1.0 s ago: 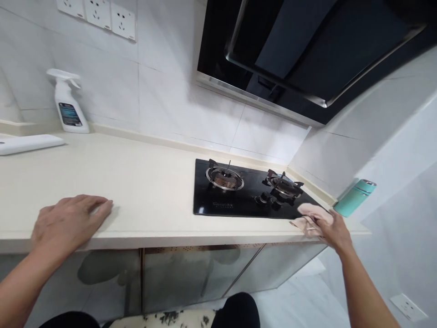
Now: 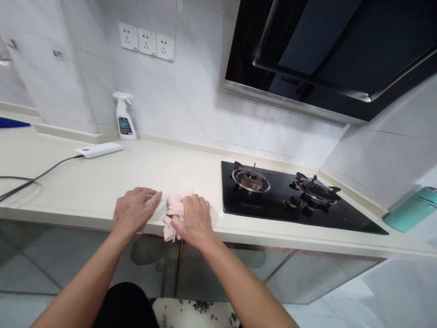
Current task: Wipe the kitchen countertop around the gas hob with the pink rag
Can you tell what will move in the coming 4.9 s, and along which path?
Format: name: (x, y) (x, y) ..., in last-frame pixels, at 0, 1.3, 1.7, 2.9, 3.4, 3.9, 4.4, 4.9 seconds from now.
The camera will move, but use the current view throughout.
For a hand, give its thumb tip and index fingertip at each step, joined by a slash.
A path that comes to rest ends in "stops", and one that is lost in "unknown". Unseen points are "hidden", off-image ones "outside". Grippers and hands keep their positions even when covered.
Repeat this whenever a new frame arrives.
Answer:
pink rag: (176, 213) (220, 200) (200, 205) (212, 167) (179, 165) (142, 176) (210, 193) (106, 194)
left hand: (159, 195)/(156, 197) (159, 196)/(158, 200) (190, 203)/(189, 192) (220, 166)/(220, 162) (186, 166)/(185, 160) (158, 178)/(156, 170) (219, 200)/(221, 188) (117, 193)/(119, 185)
right hand: (175, 218)/(181, 206) (209, 210)/(212, 199) (214, 198)/(211, 191) unknown

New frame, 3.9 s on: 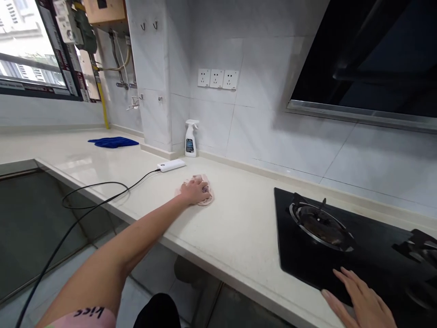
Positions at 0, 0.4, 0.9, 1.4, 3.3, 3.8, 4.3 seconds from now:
pink rag: (198, 190) (262, 225) (171, 204) (145, 214) (131, 213) (179, 243) (271, 303)
left hand: (211, 195)/(210, 185) (275, 240)/(278, 222) (179, 206)/(181, 197) (150, 214)/(153, 203) (123, 238)/(141, 201) (181, 254)/(192, 233) (284, 309)/(286, 292)
right hand: (330, 297)/(330, 274) (330, 297)/(328, 275) (335, 309)/(326, 282) (329, 294)/(328, 270) (331, 293)/(333, 273) stops

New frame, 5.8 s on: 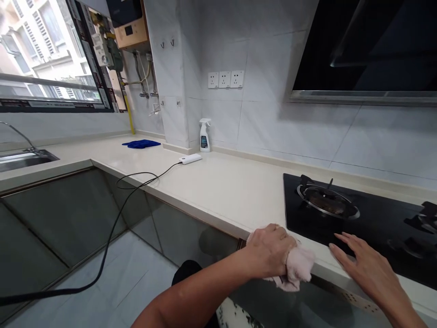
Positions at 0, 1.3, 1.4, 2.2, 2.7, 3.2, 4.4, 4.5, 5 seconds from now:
pink rag: (288, 261) (213, 222) (224, 226) (287, 260) (263, 239) (350, 271) (288, 249) (290, 249) (407, 308)
left hand: (293, 265)/(289, 249) (212, 222)/(217, 212) (225, 228)/(232, 218) (287, 262)/(299, 241) (261, 205)/(260, 204) (261, 207)/(257, 209) (266, 213)/(261, 213) (265, 212)/(260, 212) (263, 209)/(256, 209)
right hand: (331, 247)/(334, 237) (331, 246)/(333, 236) (331, 243)/(332, 235) (281, 263)/(296, 233) (245, 243)/(253, 227) (352, 294)/(344, 264) (252, 232)/(261, 228) (255, 233)/(264, 229) (406, 278)/(407, 283)

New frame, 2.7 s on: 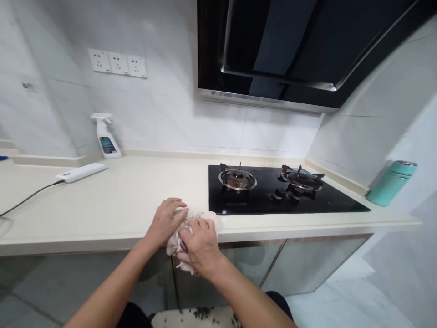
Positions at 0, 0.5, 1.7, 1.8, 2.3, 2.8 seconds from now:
pink rag: (193, 239) (255, 230) (214, 237) (214, 237) (281, 237) hidden
right hand: (174, 254)/(180, 232) (258, 246)/(250, 228) (179, 238)/(187, 230) (181, 238)/(190, 230) (278, 218)/(279, 221) unknown

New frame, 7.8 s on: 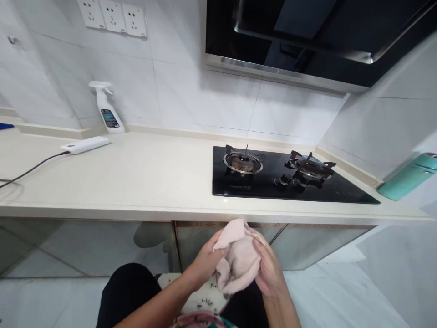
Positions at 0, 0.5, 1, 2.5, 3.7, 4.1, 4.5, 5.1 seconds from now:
pink rag: (237, 256) (235, 249) (258, 257) (228, 198) (236, 195) (197, 193) (258, 196) (326, 201)
left hand: (233, 248)/(230, 229) (214, 221)/(230, 221) (247, 249)/(254, 237) (162, 189)/(163, 190) (172, 191)/(172, 192) (167, 191)/(169, 192) (165, 191)/(167, 193) (169, 190)/(169, 192)
right hand: (254, 240)/(248, 230) (271, 248)/(276, 236) (269, 252)/(265, 241) (228, 199)/(229, 199) (229, 198)/(233, 200) (181, 205)/(192, 199) (264, 201)/(262, 196) (326, 203)/(327, 202)

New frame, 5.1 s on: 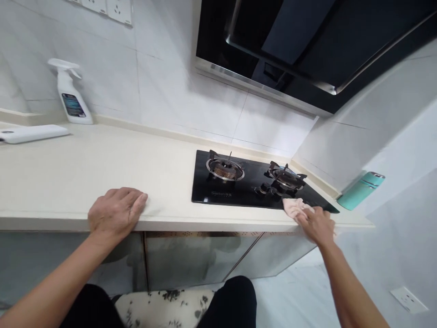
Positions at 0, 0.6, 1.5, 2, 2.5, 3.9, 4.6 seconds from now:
pink rag: (299, 210) (181, 204) (179, 189) (188, 166) (193, 154) (194, 156) (193, 198)
left hand: (141, 196)/(141, 199) (142, 197)/(145, 199) (194, 207)/(187, 194) (190, 172)/(190, 160) (200, 156)/(194, 150) (199, 154)/(195, 152) (196, 201)/(192, 195)
right hand: (299, 213)/(300, 212) (168, 206)/(175, 206) (233, 199)/(231, 198) (240, 210)/(240, 200) unknown

